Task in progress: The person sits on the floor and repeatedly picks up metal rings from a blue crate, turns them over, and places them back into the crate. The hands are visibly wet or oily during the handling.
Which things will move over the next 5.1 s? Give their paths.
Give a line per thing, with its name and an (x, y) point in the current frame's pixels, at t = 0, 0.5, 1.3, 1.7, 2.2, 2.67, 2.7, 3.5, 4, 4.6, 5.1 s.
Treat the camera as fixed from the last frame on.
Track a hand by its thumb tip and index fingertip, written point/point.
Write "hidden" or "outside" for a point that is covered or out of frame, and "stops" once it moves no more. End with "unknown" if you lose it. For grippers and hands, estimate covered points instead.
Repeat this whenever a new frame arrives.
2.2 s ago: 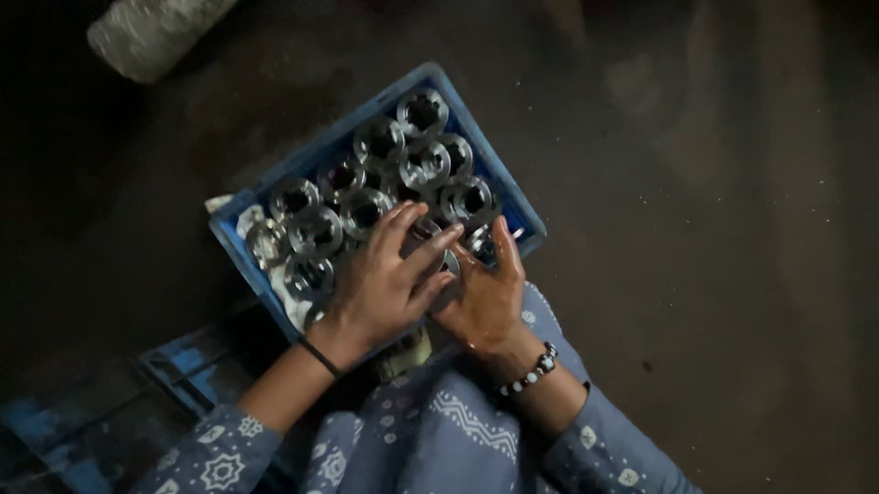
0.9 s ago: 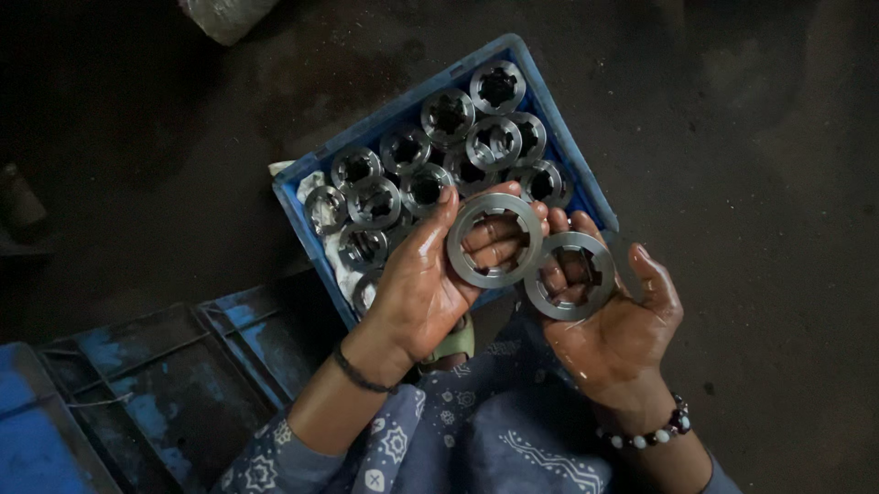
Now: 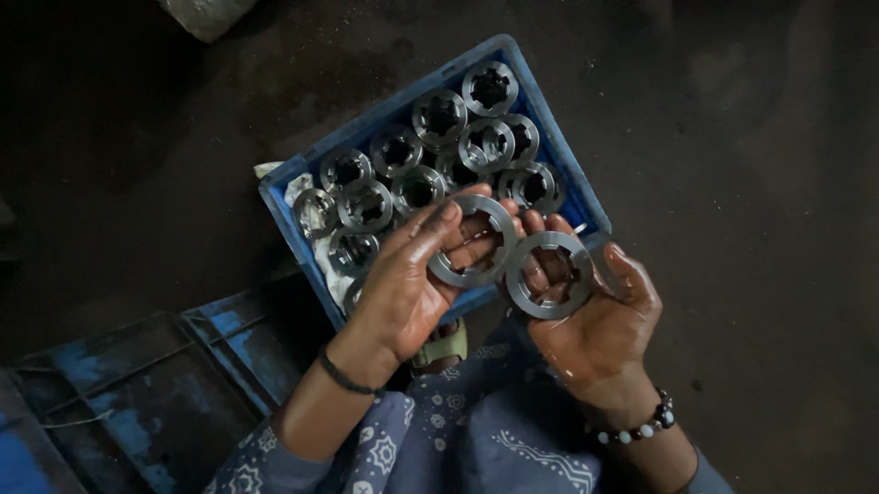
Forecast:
notched steel ring: (470, 242) (474, 234) (387, 237) (374, 246) (380, 243) (415, 228) (420, 225) hidden hidden hidden hidden
notched steel ring: (549, 274) (513, 288) (398, 243) (383, 248) (384, 247) (411, 233) (416, 230) (464, 170) (461, 163) stops
notched steel ring: hidden hidden hidden hidden hidden hidden hidden hidden hidden (498, 136) (465, 198)
notched steel ring: (486, 145) (486, 145) (486, 145) (486, 145) (486, 145) (486, 145) (486, 145) (486, 145) (494, 142) (509, 136) (469, 208)
left hand: (449, 206)/(486, 192) (454, 217)/(493, 185) (401, 271)/(398, 198) (380, 279)/(380, 219) (387, 276)/(389, 218) (435, 258)/(425, 203) (441, 255)/(430, 202) (507, 198)/(502, 162) (514, 171)/(497, 146) (491, 133)/(496, 137) (439, 193)/(461, 190)
right hand: (613, 244)/(558, 220) (582, 246)/(522, 232) (419, 304)/(438, 227) (427, 314)/(396, 240) (440, 324)/(415, 253) (494, 341)/(483, 294) (489, 339)/(480, 297) (494, 326)/(500, 295) (484, 335)/(491, 297) (488, 258)/(501, 215) (505, 190)/(504, 189)

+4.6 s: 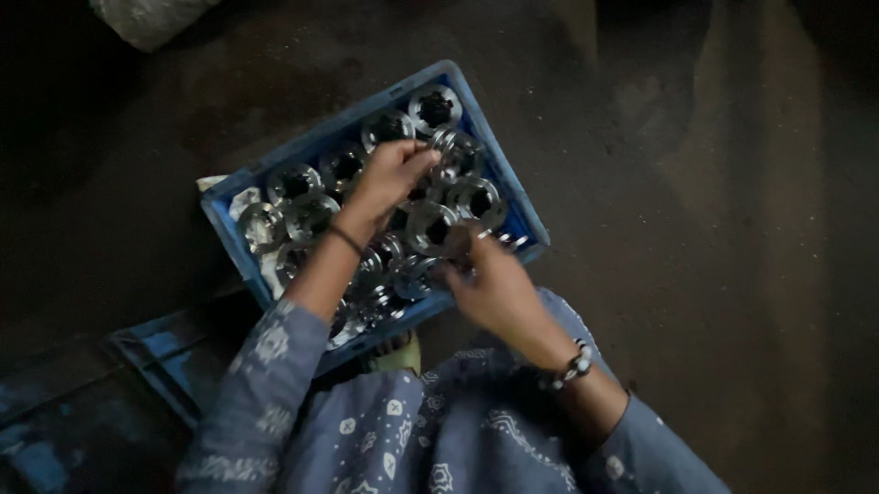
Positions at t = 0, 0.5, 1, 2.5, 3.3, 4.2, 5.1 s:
notched steel ring: (448, 154) (416, 212) (392, 199) (389, 212) (396, 209) (422, 214) (477, 211)
notched steel ring: (455, 154) (421, 220) (453, 201) (452, 208) (474, 214) (450, 228) (491, 225)
left hand: (441, 150)/(446, 155) (391, 207)/(412, 204) (355, 194)/(382, 194) (353, 204)/(379, 203) (364, 199)/(390, 204) (388, 202)/(415, 209) (459, 260)/(470, 226)
right hand: (439, 270)/(452, 229) (454, 205)/(453, 204) (500, 185)/(487, 185) (495, 189)/(479, 190) (531, 185)/(503, 185) (472, 218)/(470, 209) (526, 190)/(485, 194)

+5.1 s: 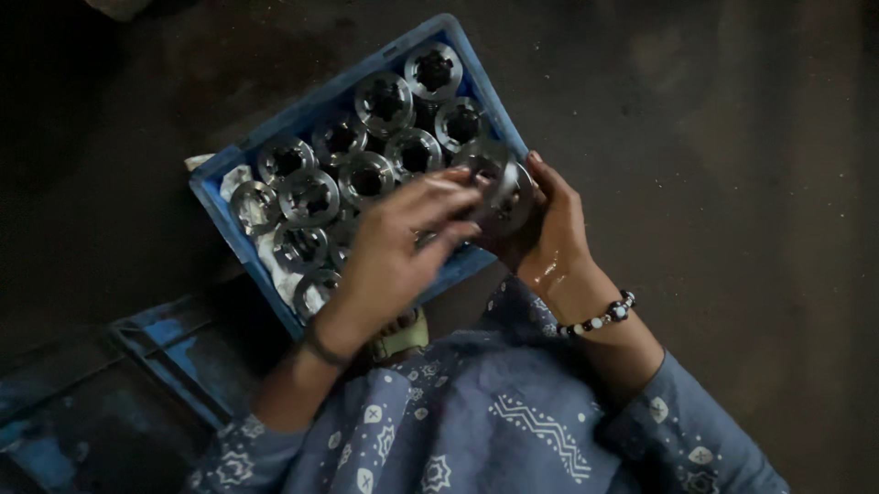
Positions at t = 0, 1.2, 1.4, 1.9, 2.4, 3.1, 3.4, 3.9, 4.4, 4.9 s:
notched steel ring: (483, 181) (463, 190) (486, 226) (488, 232) (466, 220) (452, 194) (413, 191) (386, 194) (416, 202) (418, 163)
notched steel ring: (500, 196) (480, 212) (485, 204) (473, 195) (477, 183) (458, 194) (442, 208) (436, 184) (429, 199) (428, 163)
left hand: (466, 235)/(477, 198) (491, 210)/(487, 147) (499, 236)/(504, 183) (516, 219)/(512, 147) (463, 197)/(460, 133) (475, 215)/(478, 166) (380, 149)/(433, 157) (359, 144)/(411, 157) (421, 200)/(423, 171) (430, 199)/(430, 144)
right hand: (536, 156)/(492, 163) (543, 156)/(441, 152) (555, 161)/(446, 158) (552, 160)/(441, 155) (538, 154)/(425, 161) (549, 155)/(442, 158) (553, 154)/(429, 178) (549, 138)/(424, 162) (433, 216)/(415, 183) (530, 245)/(529, 225)

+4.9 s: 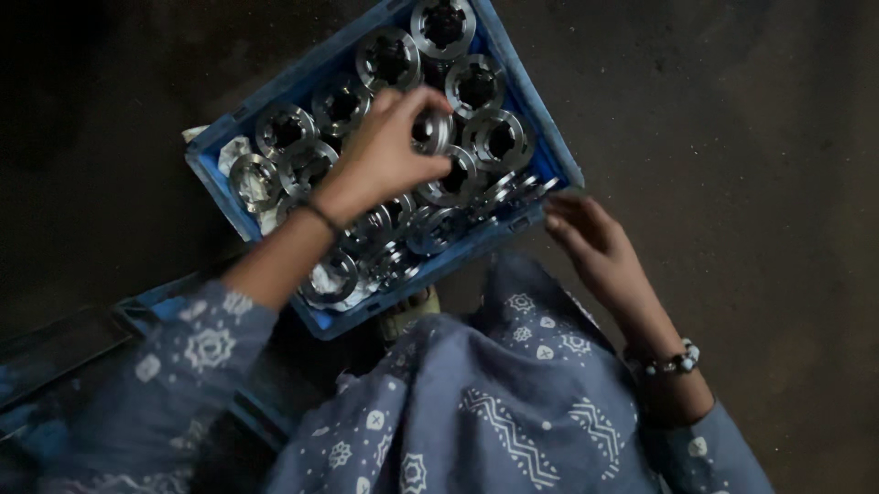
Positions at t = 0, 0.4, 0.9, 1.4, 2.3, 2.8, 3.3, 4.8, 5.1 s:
notched steel ring: (429, 132) (471, 86) hidden hidden hidden hidden hidden hidden hidden
notched steel ring: (437, 132) (471, 87) (475, 79) stops
notched steel ring: hidden hidden hidden hidden (427, 149) (384, 167) (369, 192) (385, 181) (390, 174)
notched steel ring: (442, 25) (442, 25) (442, 25) (448, 21) (456, 219) (419, 205) (421, 224) (421, 217) (398, 225)
left hand: (441, 171)/(441, 110) (475, 112)/(493, 55) (437, 85)/(445, 46) (432, 51)/(439, 38) (391, 143)/(433, 137) (350, 159)/(375, 124) (344, 162)/(368, 158) (318, 123)/(404, 103) (327, 119)/(407, 99)
right hand: (549, 220)/(548, 198) (538, 250)/(562, 193) (493, 288)/(506, 232) (506, 301)/(522, 254) (519, 126)/(501, 163) (512, 143)/(495, 150) (509, 153)/(502, 151) (549, 130)/(483, 122) (555, 123)/(478, 116)

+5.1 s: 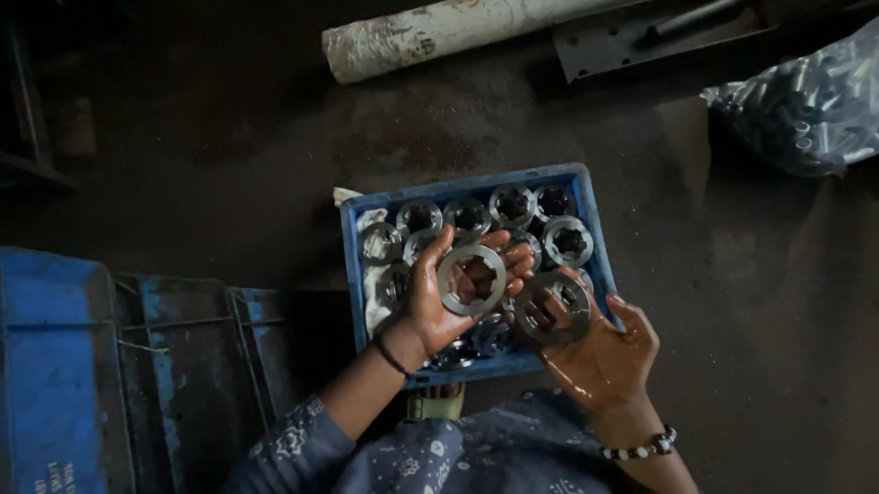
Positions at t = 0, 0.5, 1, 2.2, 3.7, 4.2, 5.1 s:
notched steel ring: (471, 280) (468, 277) (458, 267) (500, 300) (441, 260) (446, 274) (454, 275)
notched steel ring: (552, 309) (536, 313) (473, 305) (506, 306) (535, 302) (543, 294) (537, 289)
left hand: (444, 224)/(507, 234) (445, 229)/(496, 229) (441, 211)/(489, 233) (532, 320)/(542, 267) (421, 219)/(474, 215) (424, 228)/(458, 226) (451, 265)/(457, 228)
right hand: (613, 293)/(553, 266) (584, 277)/(534, 264) (488, 259)/(471, 254) (541, 261)/(472, 246) (580, 265)/(539, 256) (575, 270)/(549, 261) (566, 269)/(534, 258)

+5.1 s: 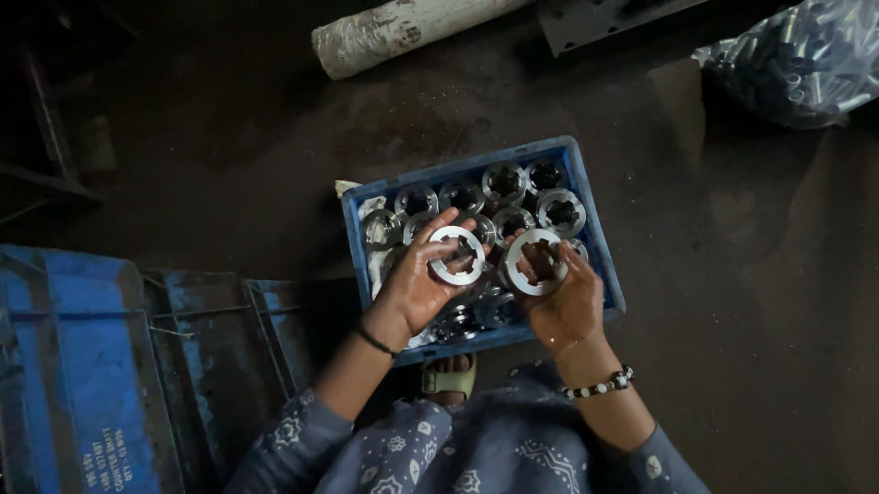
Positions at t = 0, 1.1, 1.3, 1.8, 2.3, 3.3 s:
notched steel ring: (456, 255) (474, 267) (464, 264) (450, 265) (467, 255) (498, 127)
notched steel ring: (537, 262) (492, 277) (472, 270) (458, 272) (474, 262) (501, 129)
left hand: (452, 245)/(456, 210) (481, 277)/(490, 250) (463, 260)/(473, 237) (450, 264)/(461, 237) (468, 258)/(477, 225) (509, 119)/(527, 94)
right hand: (564, 241)/(532, 233) (501, 264)/(505, 243) (481, 309)/(480, 250) (463, 339)/(435, 280) (500, 380)/(496, 319) (485, 377)/(500, 333)

